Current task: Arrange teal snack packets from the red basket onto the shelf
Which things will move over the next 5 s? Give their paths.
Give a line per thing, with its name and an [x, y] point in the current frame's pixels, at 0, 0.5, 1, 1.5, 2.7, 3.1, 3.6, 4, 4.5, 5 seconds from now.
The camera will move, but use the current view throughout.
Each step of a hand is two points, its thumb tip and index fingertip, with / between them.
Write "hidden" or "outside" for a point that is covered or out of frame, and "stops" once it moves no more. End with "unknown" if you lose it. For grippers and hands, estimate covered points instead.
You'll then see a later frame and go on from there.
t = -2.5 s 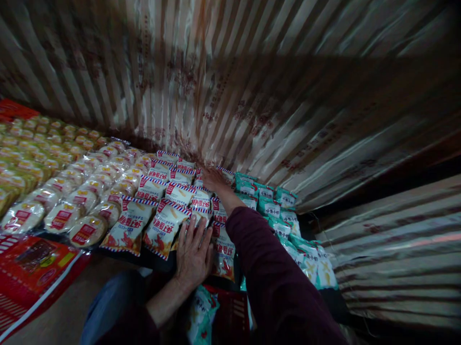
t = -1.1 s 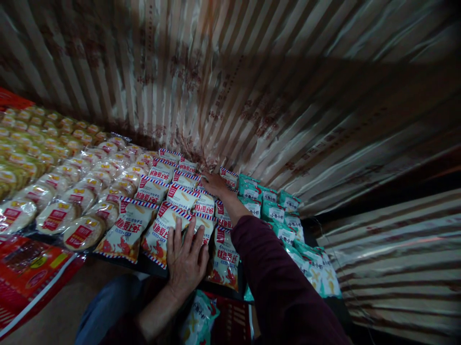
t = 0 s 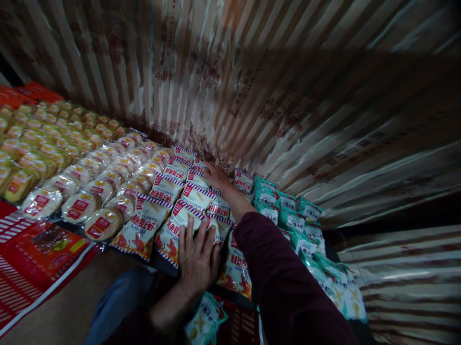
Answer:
white and red shrimp snack packet: [237, 271] [237, 271] [237, 271] [241, 255] [237, 247] [238, 246] [239, 265] stops
teal snack packet: hidden hidden hidden [277, 280] [277, 280] [277, 280] [272, 282] [265, 272] [265, 267] [266, 265]
left hand: [217, 245]/[217, 227] [215, 246]/[215, 227] [221, 273]/[226, 254] [237, 298]/[247, 276] [247, 292]/[250, 267] [245, 290]/[249, 267] [246, 310]/[259, 291] [261, 322]/[270, 298] [262, 313]/[276, 292] [266, 311]/[281, 292]
right hand: [203, 169]/[203, 162] [206, 169]/[207, 163] [246, 199]/[241, 188] [248, 288]/[246, 261] [240, 216]/[240, 204] [241, 219]/[240, 206] [293, 319]/[308, 297] [276, 305]/[294, 288] [277, 299]/[291, 279] [294, 289]/[297, 266]

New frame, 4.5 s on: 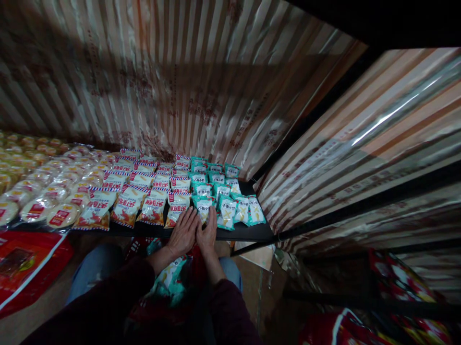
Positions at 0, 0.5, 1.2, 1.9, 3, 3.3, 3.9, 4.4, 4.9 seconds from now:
left hand: [194, 230]/[201, 216] [197, 229]/[202, 214] [198, 229]/[203, 215] [201, 230]/[206, 214] [218, 235]/[221, 221] [218, 234]/[221, 222] [219, 232]/[223, 219] [216, 231]/[222, 218] [215, 231]/[223, 218]
right hand: [201, 219]/[211, 207] [209, 210]/[215, 200] [207, 202]/[215, 195] [216, 212]/[219, 203] [231, 214]/[234, 206] [232, 211]/[235, 202] [232, 189]/[231, 185] [230, 187]/[229, 184] [226, 178]/[225, 176]

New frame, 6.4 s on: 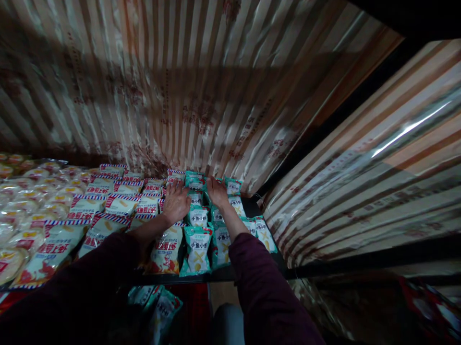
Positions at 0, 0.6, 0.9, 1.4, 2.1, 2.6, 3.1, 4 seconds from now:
left hand: [189, 197]/[188, 189] [189, 194]/[189, 188] [189, 193]/[188, 186] [188, 190]/[188, 187] [198, 200]/[201, 194] [204, 317]/[220, 299] [165, 331]/[179, 310] [159, 288]/[163, 263]
right hand: [209, 180]/[208, 177] [204, 177]/[204, 179] [207, 177]/[206, 178] [205, 171]/[202, 175] [229, 180]/[222, 183] [221, 273]/[213, 261] [192, 304]/[187, 285] [193, 280]/[198, 259]

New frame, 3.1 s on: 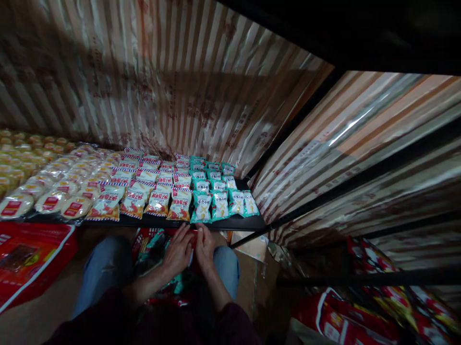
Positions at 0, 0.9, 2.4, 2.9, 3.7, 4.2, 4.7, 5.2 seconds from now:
left hand: [187, 243]/[194, 235] [180, 225]/[182, 211] [184, 215]/[181, 202] [181, 214]/[181, 199] [195, 229]/[202, 218] [196, 228]/[205, 216] [197, 222]/[205, 211] [197, 217]/[203, 203]
right hand: [203, 229]/[198, 224] [201, 222]/[205, 210] [199, 219]/[200, 207] [199, 219]/[199, 206] [213, 219]/[216, 207] [217, 204]/[231, 196] [221, 204]/[232, 198] [219, 209]/[226, 200]

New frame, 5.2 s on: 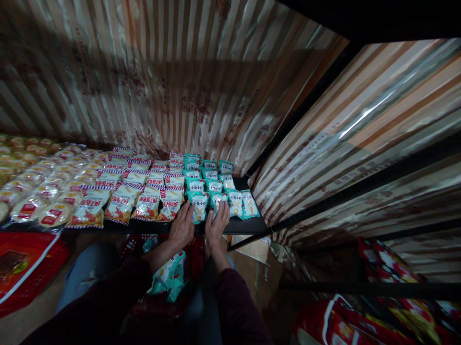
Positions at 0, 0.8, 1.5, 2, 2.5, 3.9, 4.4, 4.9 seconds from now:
left hand: [189, 222]/[195, 206] [191, 220]/[194, 204] [189, 224]/[197, 206] [194, 227]/[197, 212] [189, 234]/[194, 219] [170, 225]/[171, 210] [168, 227]/[172, 212] [168, 232]/[175, 216]
right hand: [213, 213]/[221, 202] [200, 219]/[205, 207] [201, 202]/[202, 194] [200, 220]/[204, 206] [195, 228]/[200, 213] [176, 223]/[176, 209] [174, 225]/[173, 210] [167, 190]/[164, 186]

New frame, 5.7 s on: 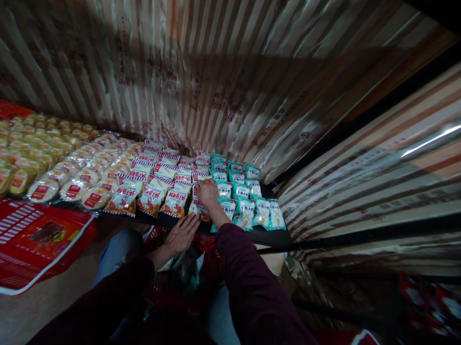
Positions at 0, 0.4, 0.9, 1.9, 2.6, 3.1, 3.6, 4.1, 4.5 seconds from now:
left hand: [192, 233]/[201, 222] [190, 233]/[199, 221] [200, 233]/[206, 219] [199, 235]/[206, 222] [174, 237]/[180, 222] [169, 225]/[174, 208] [163, 222]/[166, 204] [155, 220]/[154, 203] [157, 218]/[157, 204]
right hand: [197, 185]/[196, 187] [203, 186]/[201, 186] [207, 188]/[205, 188] [207, 191]/[202, 189] [185, 241]/[180, 229] [178, 214]/[175, 204] [171, 208]/[166, 196] [157, 200]/[154, 190] [158, 205]/[154, 193]

